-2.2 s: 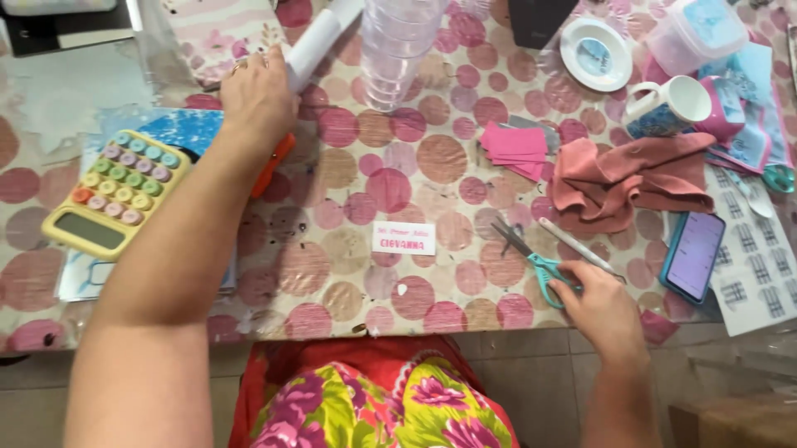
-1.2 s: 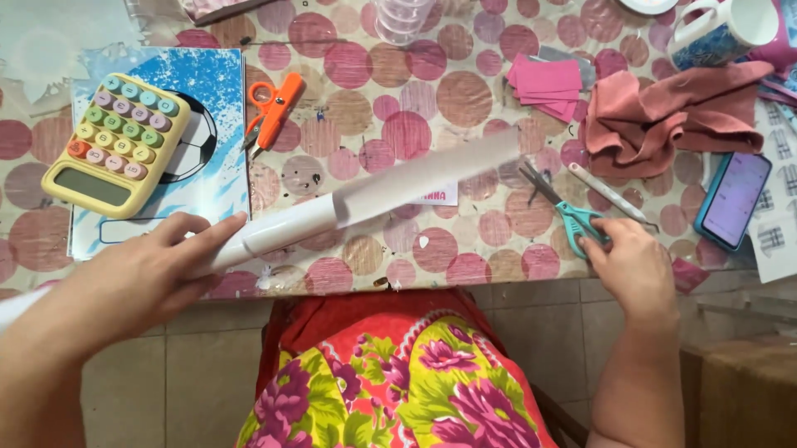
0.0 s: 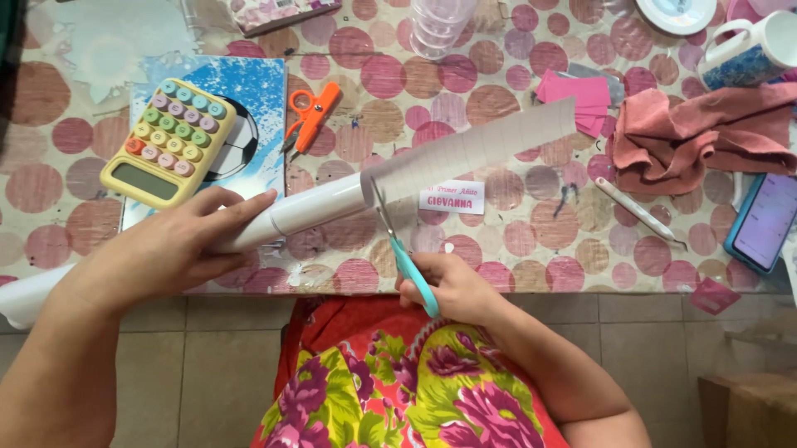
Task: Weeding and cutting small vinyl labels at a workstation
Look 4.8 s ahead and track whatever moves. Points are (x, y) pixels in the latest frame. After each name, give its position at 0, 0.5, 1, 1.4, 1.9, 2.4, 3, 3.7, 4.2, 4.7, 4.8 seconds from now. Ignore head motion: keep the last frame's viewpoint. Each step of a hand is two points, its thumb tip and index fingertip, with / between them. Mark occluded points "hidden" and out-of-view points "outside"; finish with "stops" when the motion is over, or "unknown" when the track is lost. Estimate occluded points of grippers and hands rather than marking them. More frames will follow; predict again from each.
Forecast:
white roll of transfer tape: (193, 243) (181, 246) (161, 247) (156, 89) (269, 80) stops
teal-handled scissors: (397, 246) (381, 235) (360, 210) (390, 225) (501, 237) (573, 185) (564, 229) (509, 273) (509, 274) (523, 270) (516, 270)
white label with pink lettering: (452, 197) (452, 197) (452, 197) (452, 197) (452, 197) (461, 199) (459, 194) (486, 226) (481, 233) (488, 221) (491, 199)
long strip of transfer tape: (471, 149) (442, 141) (398, 128) (432, 126) (526, 133) (621, 131) stops
left hand: (243, 260)/(275, 197) (226, 265)/(260, 198) (219, 257)/(252, 192) (186, 127)/(185, 34) (334, 129)/(364, 132) (443, 226)/(463, 176) (442, 221)/(439, 181) (479, 235)/(500, 205) (478, 240)/(496, 213) (487, 224)/(491, 210) (494, 205)/(493, 201)
right hand: (402, 285)/(403, 292) (380, 275)/(392, 284) (358, 250)/(372, 264) (398, 267)/(402, 278) (495, 263)/(497, 249) (543, 211)/(582, 205) (532, 258)/(551, 248) (498, 314)/(491, 313) (496, 312)/(494, 315) (504, 298)/(499, 303) (497, 302)/(492, 303)

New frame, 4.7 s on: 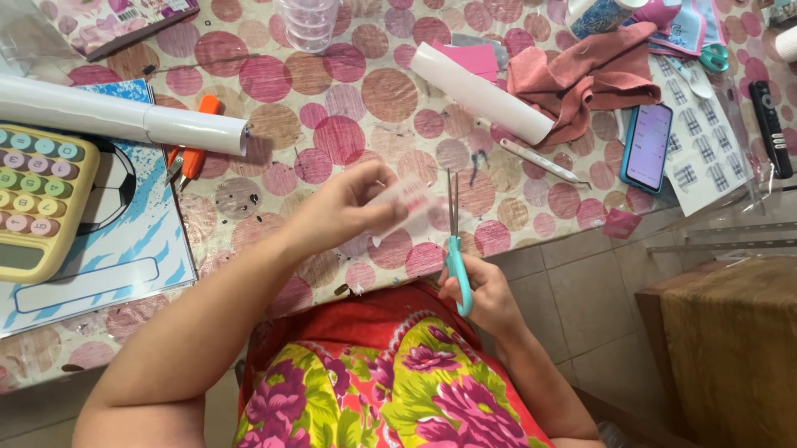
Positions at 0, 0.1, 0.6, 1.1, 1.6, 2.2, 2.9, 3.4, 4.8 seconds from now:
teal-handled scissors: (455, 244) (447, 245) (416, 251) (419, 242) (420, 240) (426, 236) (427, 238) (485, 223) (419, 237)
white label with pink lettering: (405, 205) (402, 184) (392, 181) (394, 177) (398, 180) (407, 191) (410, 196) (424, 213) (401, 163)
left hand: (403, 209)/(404, 194) (404, 189)/(404, 184) (387, 178)/(394, 183) (390, 182)/(395, 190) (394, 188)/(395, 202) (403, 198)/(402, 211) (409, 205)/(407, 222) (418, 217)/(416, 224) (406, 197)/(406, 159)
right hand: (442, 276)/(440, 281) (435, 281)/(432, 283) (404, 283)/(400, 287) (409, 275)/(404, 280) (412, 274)/(406, 281) (410, 270)/(411, 279) (408, 264)/(409, 276) (445, 251)/(449, 230) (404, 273)/(402, 278)

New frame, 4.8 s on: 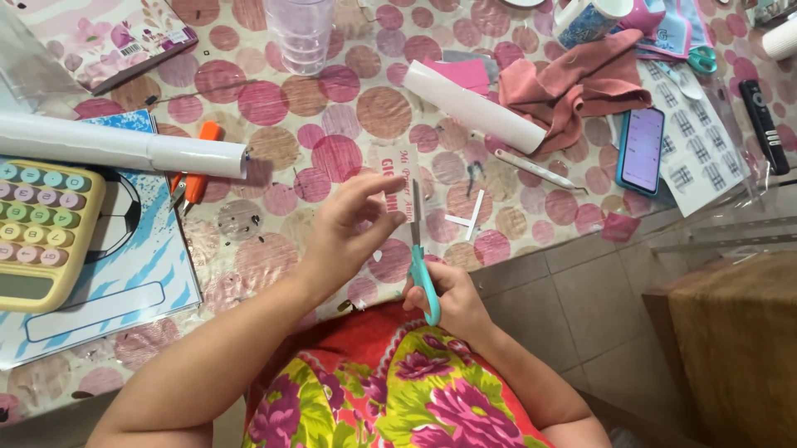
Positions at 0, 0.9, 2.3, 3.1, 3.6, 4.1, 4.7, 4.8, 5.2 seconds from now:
teal-handled scissors: (417, 251) (425, 246) (507, 204) (501, 205) stops
white label with pink lettering: (395, 182) (412, 198) (388, 204) (382, 204) (378, 208) (376, 203) (379, 204) (381, 205) (382, 166)
long strip of transfer tape: (474, 107) (474, 107) (474, 107) (414, 117) (306, 155) (318, 181) (329, 182) (332, 186) (336, 193)
left hand: (402, 214)/(400, 177) (411, 230)/(411, 190) (370, 232)/(388, 182) (379, 196)/(361, 131) (316, 159)/(291, 98) (325, 166)/(315, 115) (327, 162)/(322, 117) (329, 167)/(325, 119) (329, 177)/(323, 122)
right hand: (403, 288)/(402, 292) (404, 278)/(409, 289) (527, 230)/(535, 207) (446, 171)/(448, 150) (382, 226)/(395, 194) (392, 212)/(396, 212) (385, 227)/(380, 196) (385, 228)/(381, 197) (407, 177)/(395, 171)

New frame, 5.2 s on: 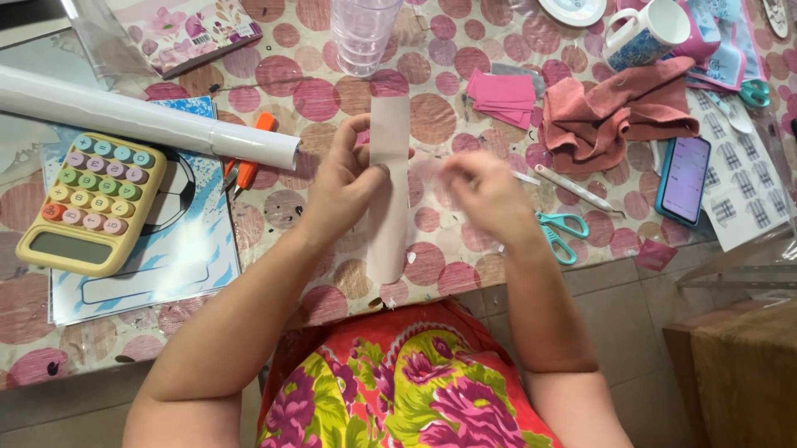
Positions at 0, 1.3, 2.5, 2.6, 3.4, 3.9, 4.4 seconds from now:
teal-handled scissors: (548, 223) (548, 223) (548, 223) (548, 223) (533, 230) (471, 227) (473, 226)
white label with pink lettering: (430, 168) (409, 164) (424, 163) (422, 162) (429, 164) (431, 171) (433, 174)
long strip of transfer tape: (389, 189) (402, 220) (413, 218) (413, 217) (417, 217) (414, 224) (413, 230)
left hand: (381, 173)/(382, 120) (401, 162)/(407, 152) (419, 199)/(429, 164) (419, 195)/(430, 159) (414, 212)/(439, 165) (420, 222)/(441, 172) (422, 227)/(444, 175)
right hand: (452, 181)/(441, 174) (415, 143)/(449, 114) (437, 134)/(469, 121) (445, 145)/(477, 118) (548, 274)/(550, 248) (495, 262)/(504, 244) (501, 252)/(521, 242)

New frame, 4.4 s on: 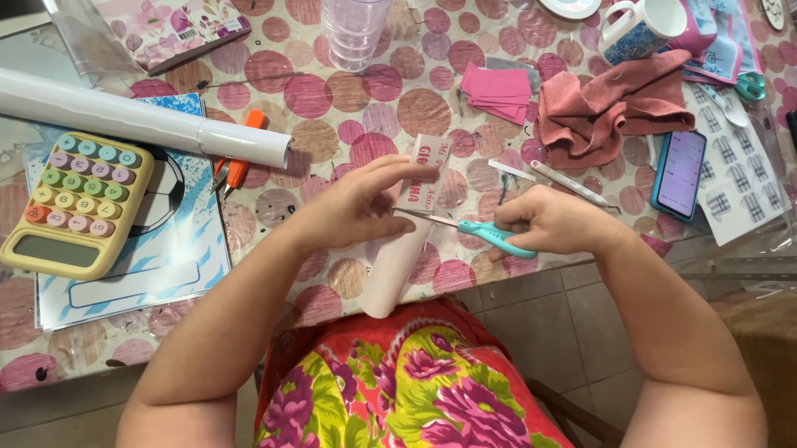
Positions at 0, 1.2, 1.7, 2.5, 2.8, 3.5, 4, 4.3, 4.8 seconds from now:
teal-handled scissors: (466, 227) (512, 174) stops
white label with pink lettering: (425, 174) (435, 138) (435, 182) (416, 213) (434, 190) (405, 224) stops
long strip of transfer tape: (405, 230) (383, 152) (373, 119) stops
small rectangle of tape backing: hidden (432, 141) (432, 186) (405, 224) (411, 207) (400, 169) (409, 186) (414, 186) (415, 189)
left hand: (414, 228)/(436, 174) (345, 126)/(341, 112) (373, 147)/(374, 127) (379, 154)/(377, 178) (392, 218)/(407, 187) (384, 192)/(402, 163) (406, 199)/(417, 176) (401, 199)/(418, 181) (398, 198)/(414, 192)
right hand: (495, 251)/(515, 241) (438, 158)/(460, 131) (444, 204)/(451, 171) (432, 227)/(424, 205) (437, 207)/(433, 190) (424, 189)/(427, 165) (418, 177)/(438, 183) (419, 180)/(440, 196) (419, 185)/(437, 204)

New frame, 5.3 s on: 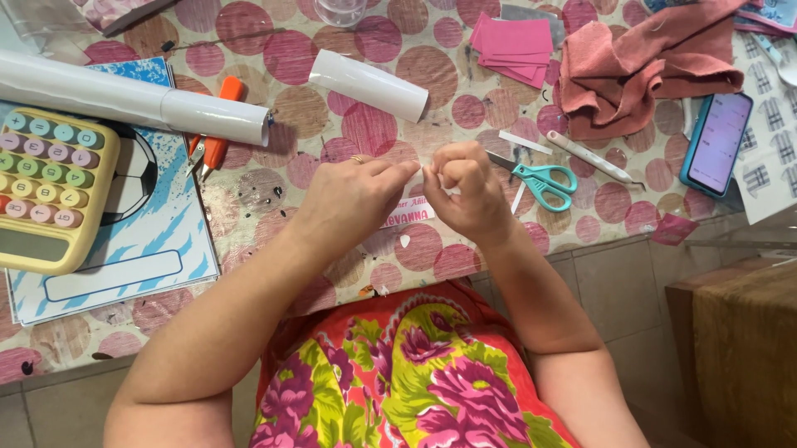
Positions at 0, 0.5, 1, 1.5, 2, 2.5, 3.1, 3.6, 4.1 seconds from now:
small rectangle of tape backing: (417, 173) (416, 177) (418, 176) (417, 180) (419, 173) (417, 170) (418, 173) (396, 168) (373, 113)
left hand: (401, 177)/(411, 176) (401, 177)/(412, 175) (400, 176)/(411, 176) (399, 178)/(410, 177) (398, 175)/(410, 171) (396, 173)/(408, 169) (412, 187)/(413, 179) (377, 146)/(380, 148) (337, 111)/(339, 104)
right hand: (428, 164)/(451, 187) (421, 171)/(447, 192) (427, 172)/(449, 193) (427, 172)/(446, 195) (426, 171)/(443, 195) (423, 169)/(450, 191) (429, 164)/(450, 194) (431, 186)/(425, 182) (493, 202)/(486, 199)

